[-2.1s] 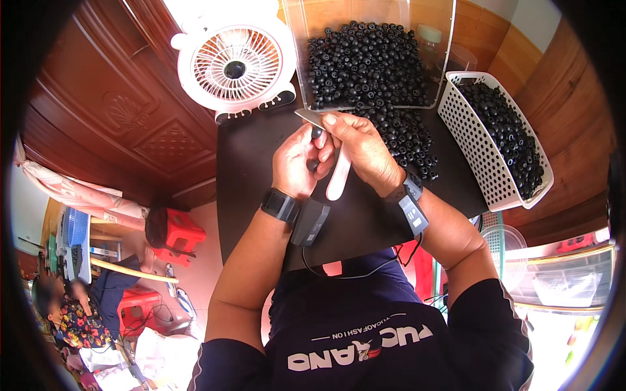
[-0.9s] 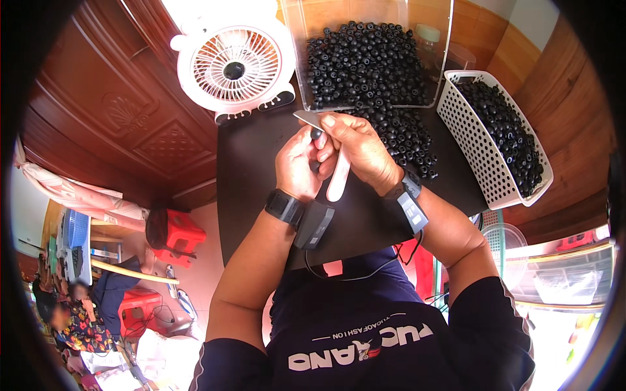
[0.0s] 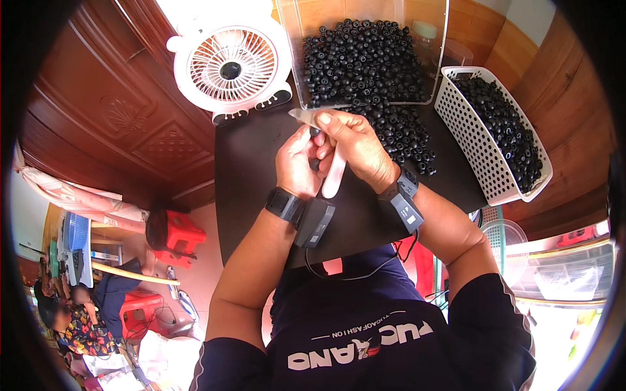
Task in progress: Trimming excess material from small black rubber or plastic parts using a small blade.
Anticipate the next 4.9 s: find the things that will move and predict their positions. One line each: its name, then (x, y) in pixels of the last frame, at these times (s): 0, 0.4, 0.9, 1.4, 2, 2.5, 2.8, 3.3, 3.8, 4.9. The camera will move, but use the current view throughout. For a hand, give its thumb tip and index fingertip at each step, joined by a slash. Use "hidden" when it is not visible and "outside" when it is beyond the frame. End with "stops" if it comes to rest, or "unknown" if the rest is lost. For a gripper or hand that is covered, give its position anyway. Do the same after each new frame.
small folding blade with pink handle: (339, 152) (367, 114) (391, 95) (383, 99) (343, 142) (351, 141) (343, 149) (354, 140) (342, 145) (326, 151)
handful of small black rubber parts: (314, 152) (301, 150) hidden hidden (304, 148) (315, 158) (310, 156) (315, 152) (311, 157) (286, 152)
left hand: (304, 125)/(316, 140) (298, 125)/(306, 131) (338, 130)/(342, 132) (357, 146)/(352, 136) (302, 123)/(311, 129) (325, 127)/(337, 134) (313, 126)/(319, 128) (316, 122)/(329, 122) (310, 127)/(322, 130) (283, 120)/(292, 127)
right hand: (322, 116)/(307, 128) (366, 80)/(350, 92) (398, 66)/(384, 75) (391, 64)/(376, 76) (327, 108)/(315, 123) (335, 106)/(328, 124) (324, 115)/(317, 130) (337, 106)/(323, 117) (325, 113)/(319, 128) (311, 126)/(313, 132)

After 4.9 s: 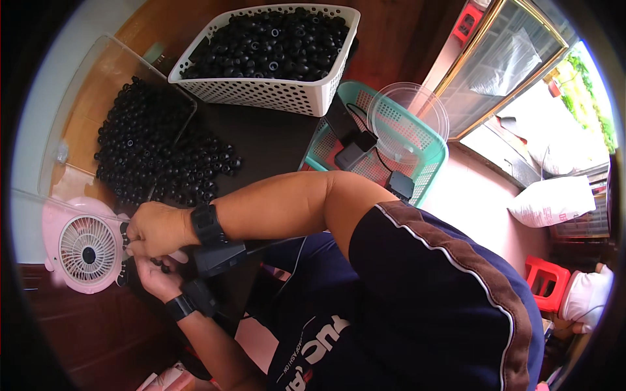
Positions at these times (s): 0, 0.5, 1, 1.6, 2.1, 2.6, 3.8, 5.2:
small folding blade with pink handle: (161, 249) (174, 256) (161, 253) (163, 241) (166, 244) (169, 250) (168, 248) (166, 245)
left hand: (136, 250)/(145, 246) (144, 251)/(141, 234) (132, 253)/(140, 247) (132, 252)/(148, 252) stops
right hand: (136, 253)/(144, 249) (148, 264)/(152, 259) (144, 261)/(149, 255) (132, 233)/(143, 244) (134, 235)/(149, 250) (134, 243)/(137, 254) (132, 237)/(143, 251) (134, 236)/(146, 248)

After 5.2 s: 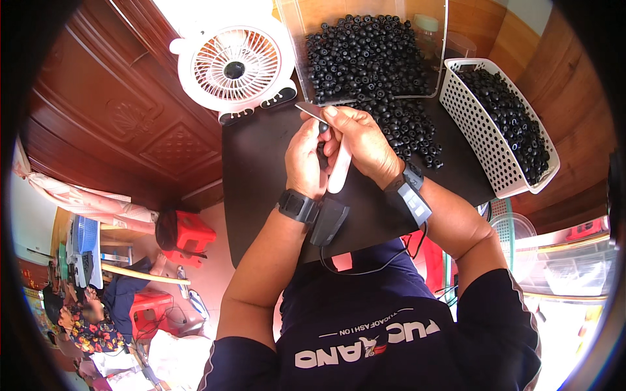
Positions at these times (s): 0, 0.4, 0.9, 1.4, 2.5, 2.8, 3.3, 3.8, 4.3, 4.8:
small folding blade with pink handle: (344, 150) (343, 151) (340, 154) (347, 125) (336, 89) (329, 89) (352, 93) (374, 97) (358, 100) (336, 107)
handful of small black rubber parts: hidden (322, 148) (321, 155) (313, 148) (476, 115) (510, 112) hidden hidden hidden hidden
right hand: (327, 112)/(322, 130) (327, 112)/(308, 120) (322, 117)/(314, 133) (343, 89)/(333, 102) (354, 82)/(341, 92) (349, 81)/(336, 88) (338, 86)/(333, 86) (378, 67)/(369, 79) (367, 63)/(358, 78) (341, 75)/(333, 88)

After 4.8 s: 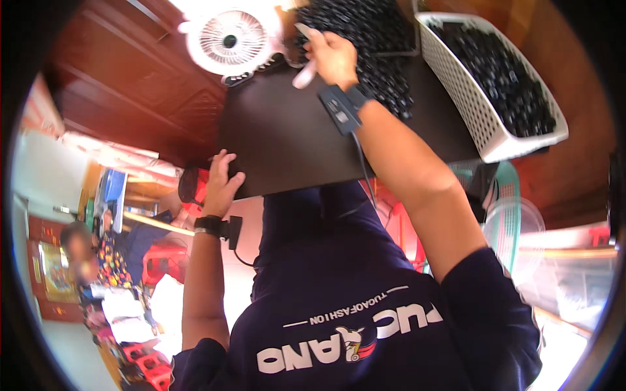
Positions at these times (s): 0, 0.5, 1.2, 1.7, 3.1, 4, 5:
small folding blade with pink handle: (312, 63) (313, 65) (343, 55) (359, 45) (397, 42) (380, 44) (311, 85)
left hand: (239, 177)/(233, 156) (249, 169)/(237, 152) (249, 168)/(237, 152) (227, 113)/(232, 111) unknown
right hand: (312, 34)/(310, 47) (308, 35)/(304, 52) (345, 29)/(341, 44) (361, 17)/(353, 30) (406, 19)/(399, 31) (386, 21)/(381, 36) (298, 60)/(293, 70)

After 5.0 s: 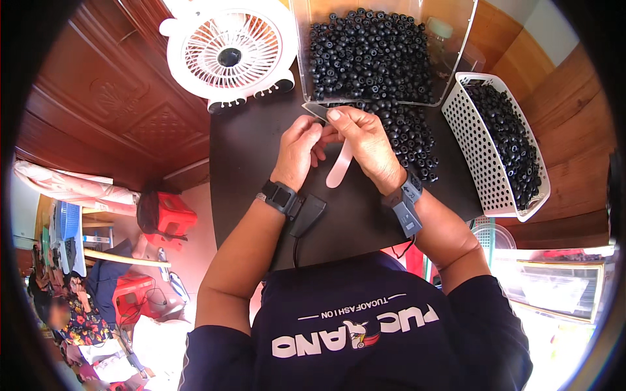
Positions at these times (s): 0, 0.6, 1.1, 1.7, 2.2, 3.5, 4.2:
small folding blade with pink handle: (347, 147) (343, 151) (324, 162) (346, 157) (346, 159) (347, 161) (340, 165)
handful of small black rubber parts: (320, 123) (316, 128) (299, 127) (316, 131) (320, 135) (323, 136) hidden
left hand: (318, 126)/(324, 130) (308, 120)/(321, 123) (289, 121)/(302, 123) (305, 123)/(317, 141) (307, 124)/(318, 142) (309, 125)/(320, 146) (311, 128)/(320, 145)
right hand: (335, 112)/(321, 121) (330, 120)/(320, 126) (312, 156)/(317, 156) (334, 115)/(315, 121) (332, 118)/(311, 122) (332, 119)/(315, 130) (324, 125)/(306, 127)

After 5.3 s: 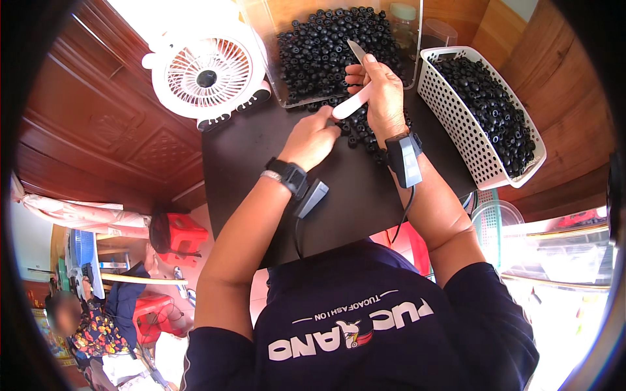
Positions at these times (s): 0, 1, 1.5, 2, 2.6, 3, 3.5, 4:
small folding blade with pink handle: (366, 89) (355, 96) (349, 100) (321, 139) (319, 144) (315, 147) (297, 158) (315, 148)
handful of small black rubber parts: hidden hidden (272, 61) (282, 134) (291, 131) (287, 135) (273, 141) (279, 140)
left hand: (335, 127)/(332, 123) (336, 125)/(330, 126) (271, 46)/(275, 64) (269, 116)/(285, 126) (286, 124)/(293, 132) (286, 128)/(295, 131) (261, 124)/(277, 132) (266, 127)/(281, 143)
right hand: (369, 57)/(357, 66) (352, 63)/(343, 77) (348, 66)/(339, 80) (307, 102)/(287, 113) (300, 112)/(291, 123) (296, 117)/(287, 126) (283, 150)/(293, 153) (306, 105)/(295, 122)

